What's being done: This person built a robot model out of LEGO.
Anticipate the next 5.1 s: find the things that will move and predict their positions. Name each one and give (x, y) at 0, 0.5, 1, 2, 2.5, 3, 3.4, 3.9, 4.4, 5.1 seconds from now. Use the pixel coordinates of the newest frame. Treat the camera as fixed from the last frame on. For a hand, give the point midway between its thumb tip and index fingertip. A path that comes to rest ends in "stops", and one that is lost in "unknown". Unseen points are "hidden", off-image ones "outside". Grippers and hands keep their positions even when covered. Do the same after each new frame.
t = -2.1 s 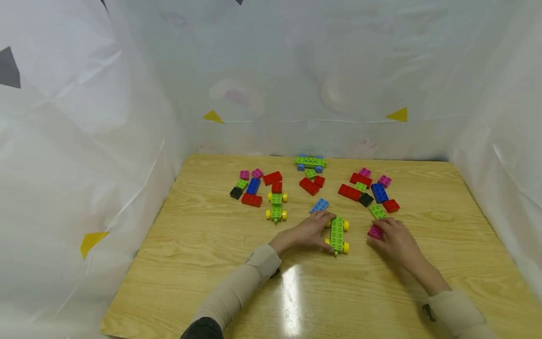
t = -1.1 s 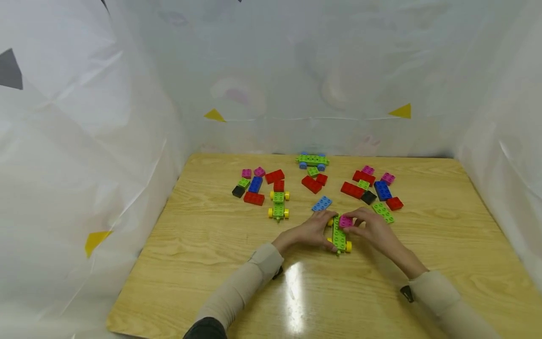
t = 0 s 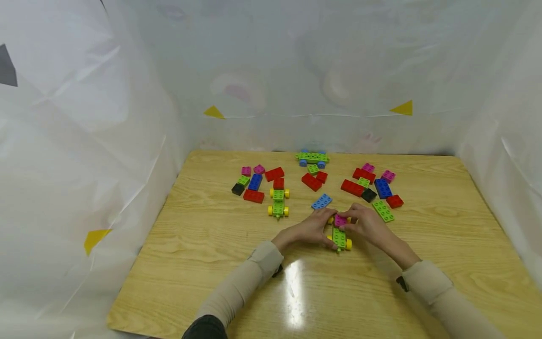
flat green LEGO plate: (384, 212) (384, 212) (384, 212) (383, 207) (383, 213) (382, 215) (372, 213) (354, 214) (344, 221) (341, 221)
right hand: (342, 222) (342, 222) (342, 223) (377, 208) (381, 214) (383, 216) (374, 213) (356, 215) (346, 220) (342, 221)

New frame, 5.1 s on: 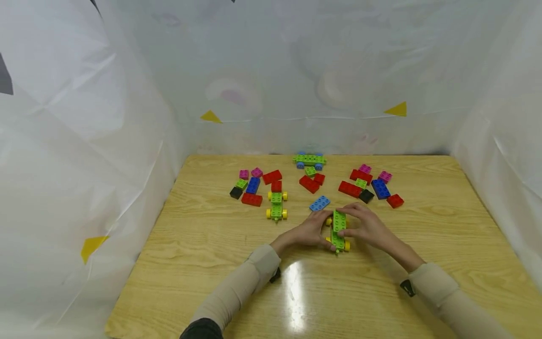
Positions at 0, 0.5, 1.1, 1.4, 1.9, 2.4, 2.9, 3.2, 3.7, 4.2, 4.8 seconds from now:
right hand: (340, 222) (340, 222) (340, 222) (340, 222) (340, 222) (340, 222) (340, 222) (340, 221) (339, 221) (370, 200) (394, 199)

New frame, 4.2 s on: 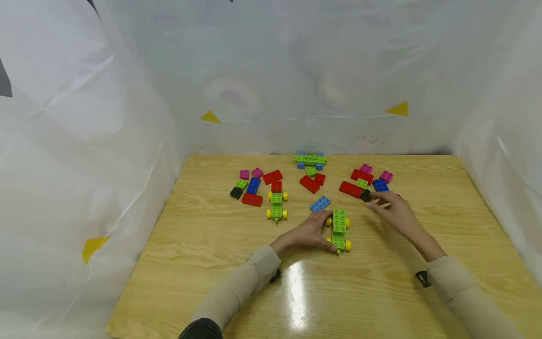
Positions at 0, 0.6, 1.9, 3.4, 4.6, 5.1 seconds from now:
green LEGO base with yellow wheels: (339, 236) (339, 236) (339, 235) (339, 236) (347, 232) (352, 221)
flat green LEGO plate: (339, 221) (340, 221) (339, 222) (340, 225) (348, 221) (354, 210)
small red LEGO brick: (396, 199) (395, 198) (347, 209) (340, 212) (347, 209) (355, 198)
left hand: (338, 229) (338, 229) (343, 219) (344, 220) (325, 205) (322, 205)
right hand: (371, 200) (395, 199) (348, 211) (341, 214) (348, 210) (355, 200)

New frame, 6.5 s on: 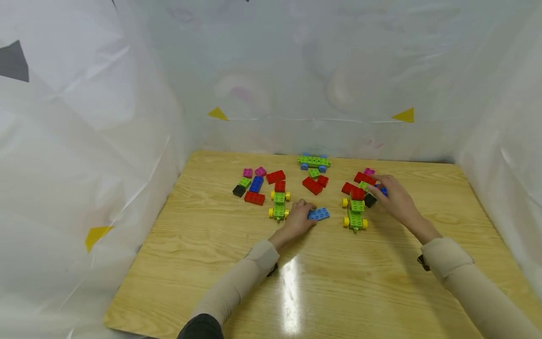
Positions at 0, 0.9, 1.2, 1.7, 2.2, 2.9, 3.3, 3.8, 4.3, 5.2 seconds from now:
flat light blue LEGO plate: (318, 215) (316, 220) (316, 221) (315, 223) (315, 223) (315, 223) (315, 223) (315, 224) (313, 226) (309, 227)
long red LEGO brick: (349, 188) (349, 188) (349, 188) (349, 188) (349, 188) (348, 188) (353, 187) (363, 178) (333, 212) (323, 225)
left hand: (319, 215) (316, 220) (315, 221) (316, 224) (316, 224) (316, 224) (316, 224) (316, 224) stops
right hand: (373, 182) (375, 195) (371, 196) (380, 192) (363, 183) (359, 189) (362, 190) (366, 180) (337, 214) (325, 227)

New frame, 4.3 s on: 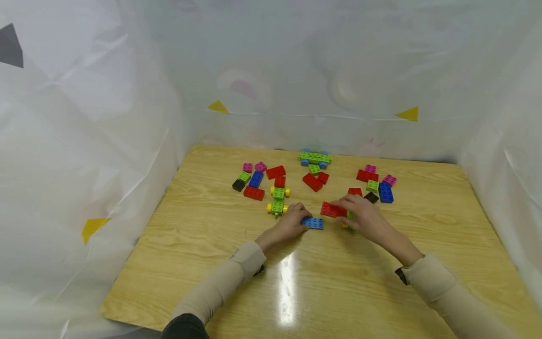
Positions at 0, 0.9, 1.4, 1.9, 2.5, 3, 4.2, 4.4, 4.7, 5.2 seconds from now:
long red LEGO brick: (334, 210) (323, 223) stops
long red LEGO brick: (254, 193) (254, 193) (254, 193) (254, 193) (254, 193) (254, 193) (254, 200) (252, 202) (249, 203) (296, 223)
left hand: (313, 223) (312, 223) (311, 223) (311, 223) (311, 223) (311, 223) (259, 200) (257, 204) (257, 203) (304, 223)
right hand: (337, 212) (324, 224) (320, 223) (319, 224) stops

